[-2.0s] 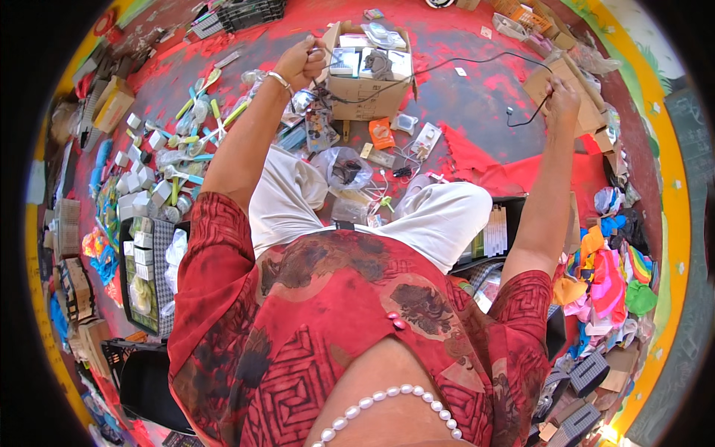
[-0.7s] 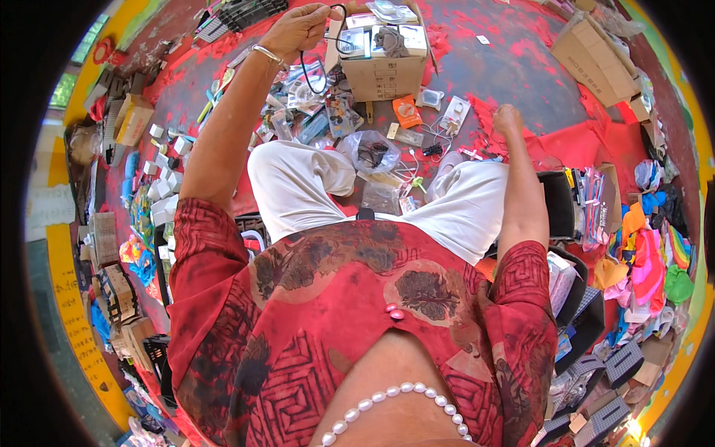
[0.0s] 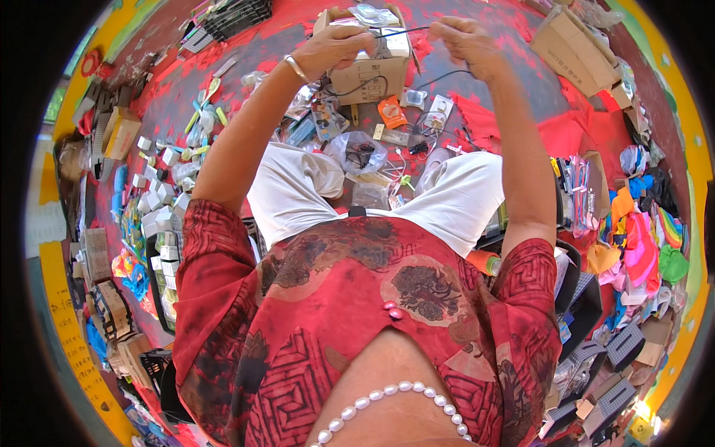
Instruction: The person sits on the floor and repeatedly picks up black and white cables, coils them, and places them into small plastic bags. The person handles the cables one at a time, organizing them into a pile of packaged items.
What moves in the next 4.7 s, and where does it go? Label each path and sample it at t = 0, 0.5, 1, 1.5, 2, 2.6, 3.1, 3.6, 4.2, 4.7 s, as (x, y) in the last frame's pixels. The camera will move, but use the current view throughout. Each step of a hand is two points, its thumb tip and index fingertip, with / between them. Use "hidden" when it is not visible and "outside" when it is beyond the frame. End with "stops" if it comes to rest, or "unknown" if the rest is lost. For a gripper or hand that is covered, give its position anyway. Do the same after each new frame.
black USB cable: (402, 31) (414, 33) (411, 40) (379, 60) (417, 35) (352, 60) (360, 77) (342, 50) (359, 61) (333, 36)
left hand: (370, 42)/(367, 55) (324, 70)/(326, 87) (294, 79)/(290, 99) (316, 57)/(332, 55) (398, 20)/(411, 34) (342, 3)/outside (382, 52)/(397, 56) (312, 14)/(331, 9) (338, 39)/(368, 55) (341, 33)/(350, 26)
right hand: (431, 26)/(429, 35) (490, 15)/(489, 23) (511, 26)/(511, 33) (466, 60)/(466, 67) (423, 44)/(412, 44) (373, 88)/(364, 76) (386, 54)/(394, 55) (362, 91)/(358, 99) (394, 36)/(393, 43) (355, 115)/(354, 105)

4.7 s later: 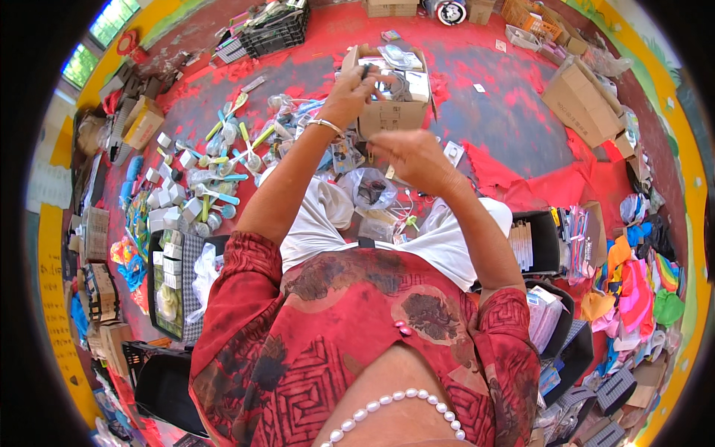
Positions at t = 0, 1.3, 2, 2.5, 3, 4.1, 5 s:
black USB cable: (368, 76) (397, 100) (425, 118) (430, 121) (445, 119) (445, 135) (447, 121)
left hand: (375, 75)/(382, 69) (387, 89)/(397, 100) (414, 105)/(424, 115) (429, 108)/(427, 117) (451, 117)/(452, 117) (454, 137)/(454, 143) (445, 148)/(425, 156)
right hand: (379, 151)/(378, 142) (428, 115)/(421, 121) (442, 96)/(425, 116) (438, 92)/(433, 104) (450, 91)/(447, 102) (483, 83)/(468, 109) (471, 83)/(456, 98)

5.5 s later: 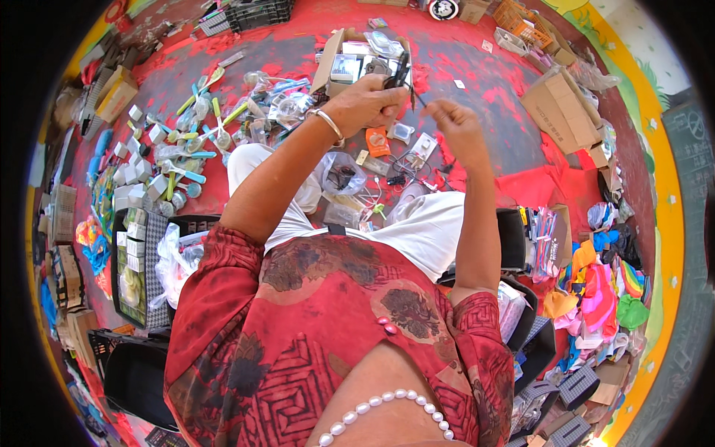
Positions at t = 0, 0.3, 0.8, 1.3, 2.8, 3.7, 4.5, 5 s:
black USB cable: (400, 76) (409, 98) (400, 81) (421, 121) (412, 84) (428, 100) (436, 106) (434, 119)
left hand: (409, 99)/(395, 111) (395, 112)/(388, 108) (396, 98)/(382, 101) (396, 129)/(393, 120) (417, 100)/(417, 104) (426, 121)/(425, 119) (434, 133)/(434, 126) (428, 135)/(425, 132)
right hand: (429, 106)/(426, 115) (418, 121)/(420, 117) (410, 122)/(409, 129) (425, 96)/(422, 97) (429, 109)/(431, 111) (434, 116)/(440, 126) (447, 109)/(450, 114) (454, 107)/(452, 104)

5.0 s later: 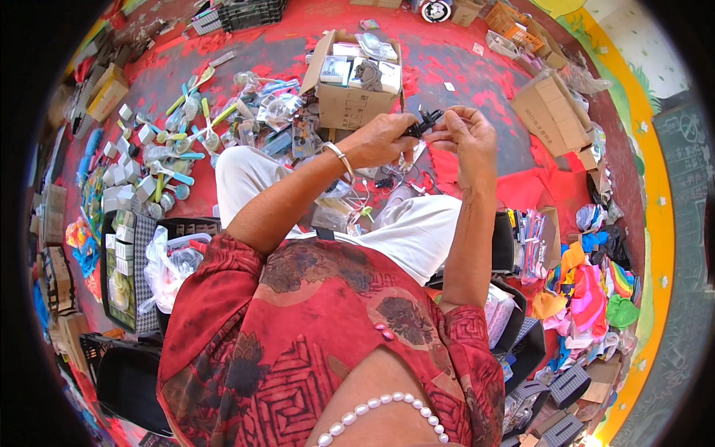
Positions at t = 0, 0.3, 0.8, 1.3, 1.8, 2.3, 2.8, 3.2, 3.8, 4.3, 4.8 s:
black USB cable: (423, 124) (430, 131) (420, 144) (403, 124) (376, 131) (355, 192) (383, 185) (384, 178) stops
long black cable: (329, 178) (329, 178) (329, 178) (329, 178) (329, 178) (329, 178) (329, 178) (329, 178) (329, 178) (332, 171) (348, 142)
black power adapter: hidden hidden hidden hidden (337, 177) (337, 177) (337, 177) (337, 177) (337, 177) (337, 177) (359, 158)
left hand: (417, 139)/(414, 137) (422, 148)/(421, 143) (417, 158)/(425, 157) (398, 140)/(399, 153) (335, 118)/(337, 121) (319, 193)/(328, 185) (320, 174)/(317, 176) (317, 166)/(327, 161) (314, 174)/(320, 163) (316, 173)/(320, 164) (311, 171)/(315, 160)
right hand: (444, 112)/(441, 108) (424, 123)/(432, 114) (458, 95)/(456, 109) (410, 111)/(393, 117) (377, 120)/(372, 127) (352, 189)/(353, 196) (384, 185)/(386, 190) (347, 166)/(344, 171) (333, 188)/(332, 187) (339, 176)/(335, 175) (376, 136)/(376, 139)

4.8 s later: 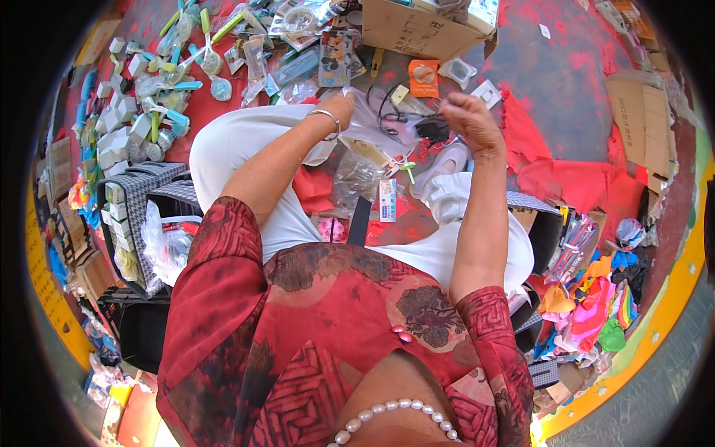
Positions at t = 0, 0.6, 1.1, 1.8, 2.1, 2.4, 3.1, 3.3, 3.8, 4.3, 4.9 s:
long black cable: (400, 110) (500, 76) (655, 212) (563, 111) (554, 129) (591, 137) (611, 299) (686, 230) (668, 234) (358, 104) (453, 328)
translucent plastic bag: (374, 121) (360, 86) (429, 106) (355, 153) (353, 154) (359, 173) stops
black power adapter: (415, 122) (499, 124) (587, 206) (515, 158) (493, 151) (462, 152) stops
left hand: (340, 115)/(348, 97) (344, 119)/(349, 106) (436, 140)/(454, 105) (389, 40)/(398, 59) (384, 60)/(386, 78) (383, 56)/(381, 77) (585, 113)/(575, 105) (494, 94)/(475, 142) (457, 184)/(495, 233) outside (460, 92)/(494, 39)
right hand: (447, 104)/(445, 109) (535, 89)/(522, 97) unknown

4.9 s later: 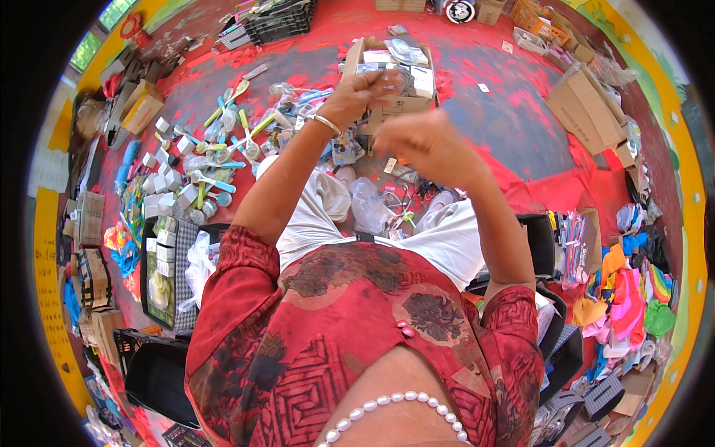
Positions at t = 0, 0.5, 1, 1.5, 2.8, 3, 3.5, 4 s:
long black cable: (382, 95) (393, 103) (392, 98) (407, 113) (423, 126) (391, 97) (412, 119) (387, 94)
left hand: (385, 86)/(394, 73) (385, 84)/(416, 93) (382, 78)/(405, 82) (404, 122)/(410, 107) (430, 104)/(448, 124) (392, 74)/(418, 84) (413, 115)/(426, 118) (394, 83)/(411, 74)
right hand: (386, 144)/(386, 140) (422, 87)/(420, 100) (407, 113)/(404, 125) (404, 138)/(406, 133) (448, 107)/(448, 111) (436, 121)/(429, 133) (425, 104)/(429, 112) (403, 152)/(403, 155)

